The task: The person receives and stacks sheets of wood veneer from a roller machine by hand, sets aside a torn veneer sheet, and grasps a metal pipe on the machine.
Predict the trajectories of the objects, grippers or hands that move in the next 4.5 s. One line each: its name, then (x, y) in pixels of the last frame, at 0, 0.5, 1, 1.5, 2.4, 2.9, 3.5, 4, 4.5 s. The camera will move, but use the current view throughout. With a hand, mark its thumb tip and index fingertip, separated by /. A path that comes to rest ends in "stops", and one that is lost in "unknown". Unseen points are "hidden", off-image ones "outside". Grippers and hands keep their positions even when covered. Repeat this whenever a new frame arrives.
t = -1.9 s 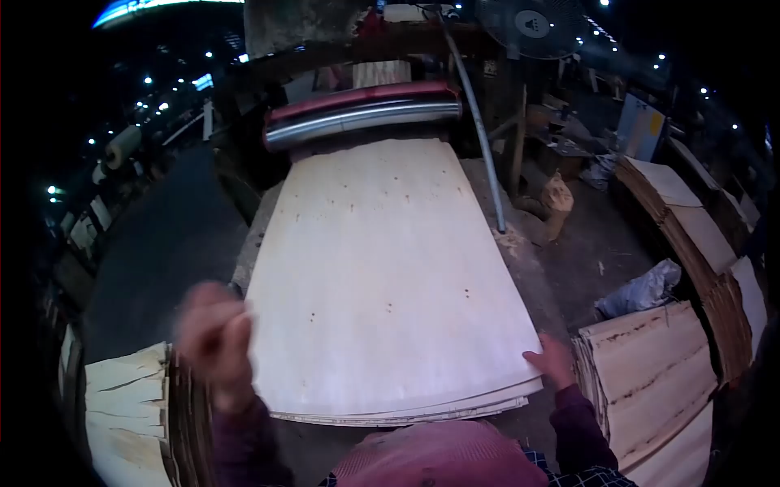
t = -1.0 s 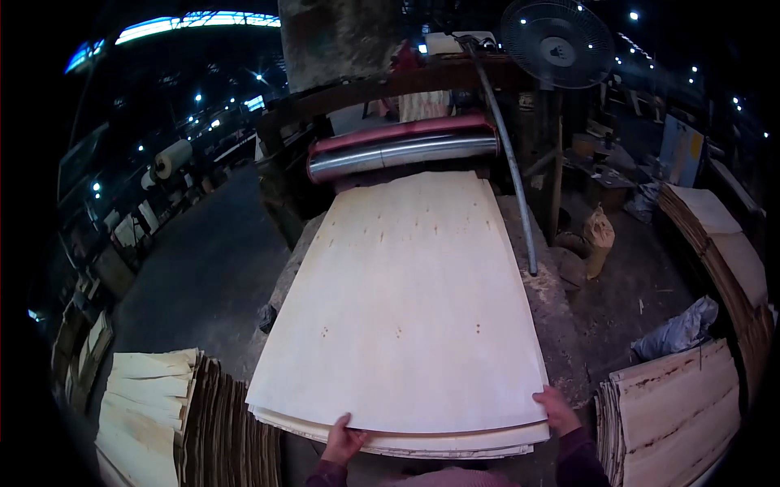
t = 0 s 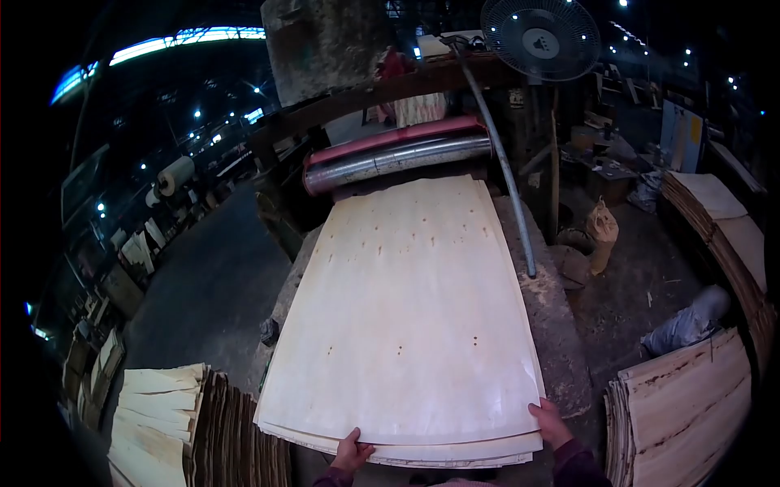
pale veneer sheet with small dark knots: (401, 303) (400, 303) (400, 301) (388, 303) (381, 303) stops
left hand: (355, 429)/(365, 431) (355, 430)/(365, 433) (356, 429)/(367, 431) (367, 438)/(360, 427) (281, 410)/(290, 406) (282, 411)/(292, 408) (284, 411)/(293, 408) (282, 410)/(292, 408) (283, 415)/(285, 412)
right hand: (530, 406)/(525, 400) (529, 406)/(525, 400) (528, 406)/(524, 401) (518, 405)/(520, 403) stops

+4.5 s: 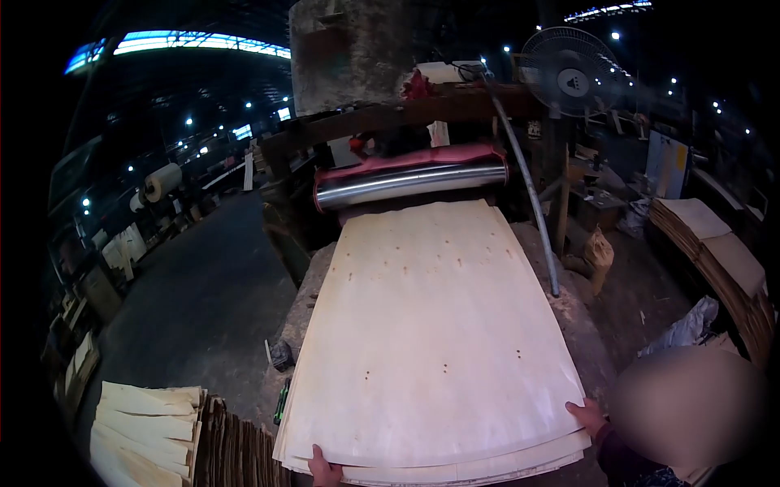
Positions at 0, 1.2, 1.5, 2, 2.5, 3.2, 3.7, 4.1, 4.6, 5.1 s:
pale veneer sheet with small dark knots: (433, 321) (429, 324) (428, 324) (431, 321) (455, 305) (454, 281) stops
left hand: (326, 450)/(323, 447) (316, 445)/(326, 443) (317, 445)/(326, 443) (324, 444)/(327, 439) (343, 422)/(351, 416) (347, 378)/(357, 374) (353, 382)/(361, 379) stops
right hand: (569, 406)/(569, 404) (569, 406)/(569, 404) (568, 406)/(569, 405) (569, 406)/(568, 404) (600, 373)/(595, 372) (577, 342)/(574, 332) (574, 344)/(571, 333) stops

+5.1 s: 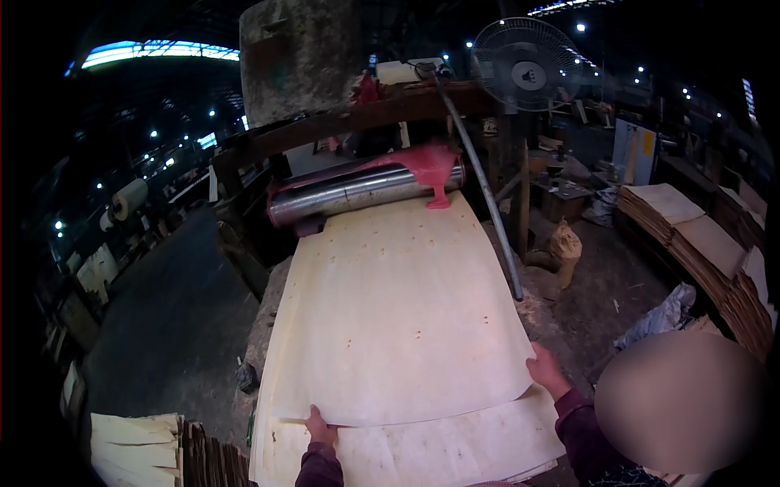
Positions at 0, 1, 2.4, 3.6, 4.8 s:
pale veneer sheet with small dark knots: (402, 298) (401, 298) (402, 298) (381, 335) (385, 337)
right hand: (530, 359)/(529, 346) (529, 362)/(529, 346) (530, 362)/(529, 347) (539, 403)/(539, 389) (546, 418)/(546, 422)

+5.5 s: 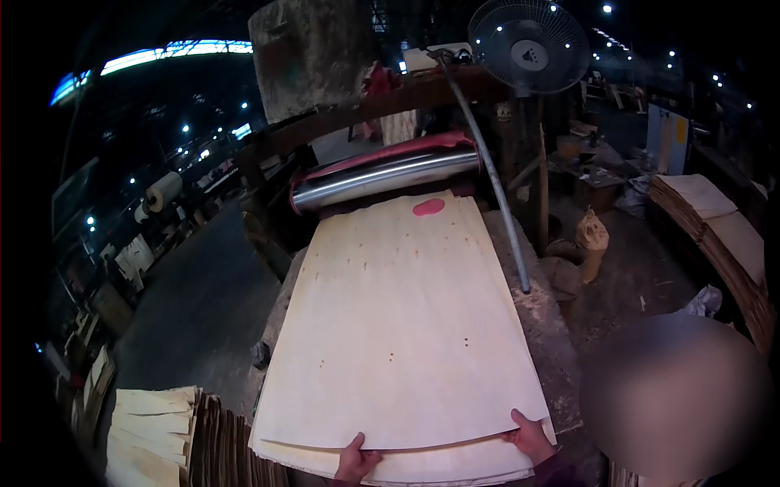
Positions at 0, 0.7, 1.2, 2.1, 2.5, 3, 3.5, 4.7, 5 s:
pale veneer sheet with small dark knots: (392, 314) (379, 257) (378, 232) (361, 209) (361, 209) hidden hidden hidden hidden
pale smooth veneer sheet: (414, 464) (414, 464) (414, 464) (414, 464) (400, 326) (401, 320) (392, 295) (334, 221) (334, 221)
pale veneer sheet with gray smudges: hidden hidden hidden hidden hidden hidden (418, 453) (373, 331) (362, 325)
left hand: (359, 435)/(369, 434) (356, 359)/(360, 359) (366, 284)/(370, 287) (405, 340)/(405, 337) (358, 456)/(375, 461) (332, 446)/(346, 437) (360, 415)/(372, 412) (346, 475)/(373, 481) (296, 449)/(315, 436)
right hand: (515, 413)/(510, 409) (486, 385)/(495, 367) (480, 404)/(495, 384) (496, 411)/(515, 393) (532, 423)/(545, 408) (532, 395)/(520, 383) (534, 352)/(538, 338) (486, 405)/(480, 395) (526, 404)/(515, 392)

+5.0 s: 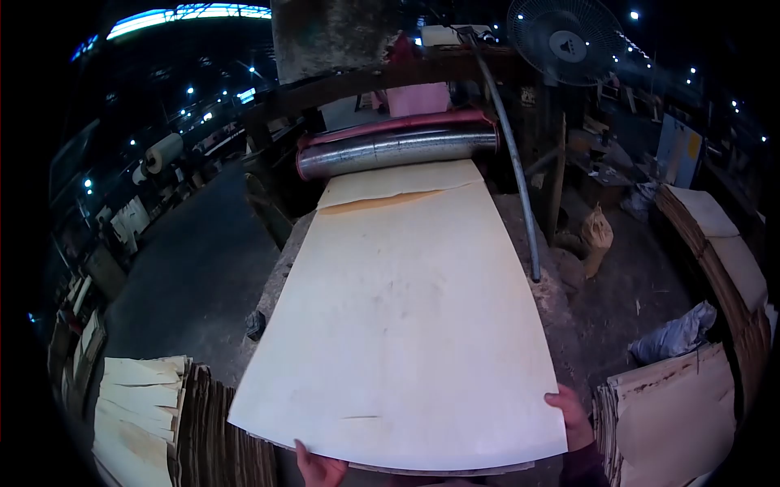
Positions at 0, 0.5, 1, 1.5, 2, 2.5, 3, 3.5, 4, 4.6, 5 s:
pale veneer sheet with gray smudges: (402, 307) (401, 302) (402, 239) (417, 196) (417, 196) (417, 196) hidden hidden hidden hidden hidden
tan knotty veneer sheet: hidden hidden (416, 407) (416, 407) (414, 316) (415, 303) (423, 257) (411, 228) (446, 183) (446, 183) hidden
pinkish knotty veneer sheet: hidden hidden hidden hidden hidden hidden (421, 437) (421, 437) (415, 316) (408, 307) (415, 294)
left hand: (299, 437)/(319, 422) (355, 457)/(366, 447) (375, 339)/(383, 336) (407, 311)/(409, 314) (362, 463)/(385, 468) (357, 449)/(368, 446) (363, 388)/(375, 383) (382, 297)/(390, 298) (356, 446)/(383, 451) (342, 445)/(352, 442) (351, 434)/(362, 430)
right hand: (548, 398)/(535, 384) (571, 388)/(558, 376) (524, 411)/(532, 397) (534, 424)/(545, 409) (529, 387)/(518, 374) (557, 398)/(547, 387) (577, 364)/(561, 360) (532, 434)/(547, 417) (532, 403)/(524, 391) (560, 406)/(549, 388) (568, 359)/(554, 345)

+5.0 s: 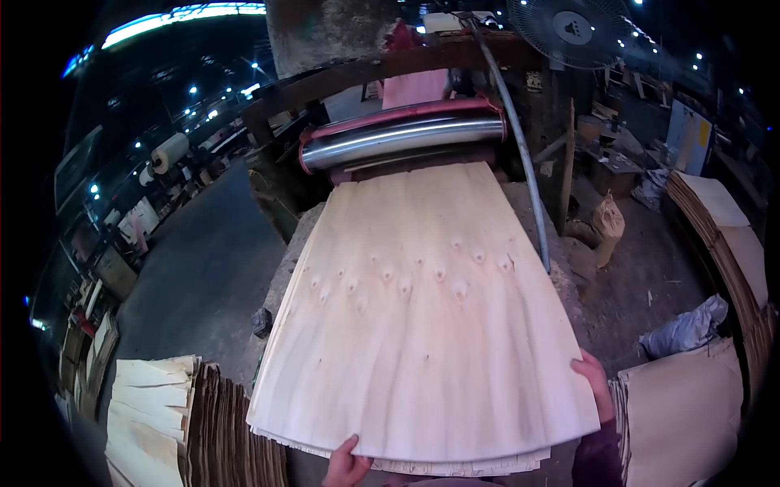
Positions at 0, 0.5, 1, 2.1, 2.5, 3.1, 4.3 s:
pinkish knotty veneer sheet: (414, 295) (413, 252) (423, 216) (423, 216) hidden hidden hidden
knotty veneer sheet with a slit: hidden (419, 409) (419, 409) (429, 306) (414, 267) (415, 236) (415, 236)
torn veneer sheet with frayed edge: hidden hidden hidden hidden (415, 422) (415, 422) (389, 346)
left hand: (353, 435)/(364, 430) (381, 347)/(388, 346) (411, 354)/(415, 355) (356, 456)/(363, 450) (359, 365)/(365, 364) (392, 342)/(402, 342) (302, 434)/(325, 427)
right hand: (576, 364)/(562, 348) (533, 425)/(546, 406) (561, 422)/(571, 411) (595, 399)/(579, 384) (539, 411)/(540, 404) (545, 429)/(554, 414) (541, 397)/(533, 387)

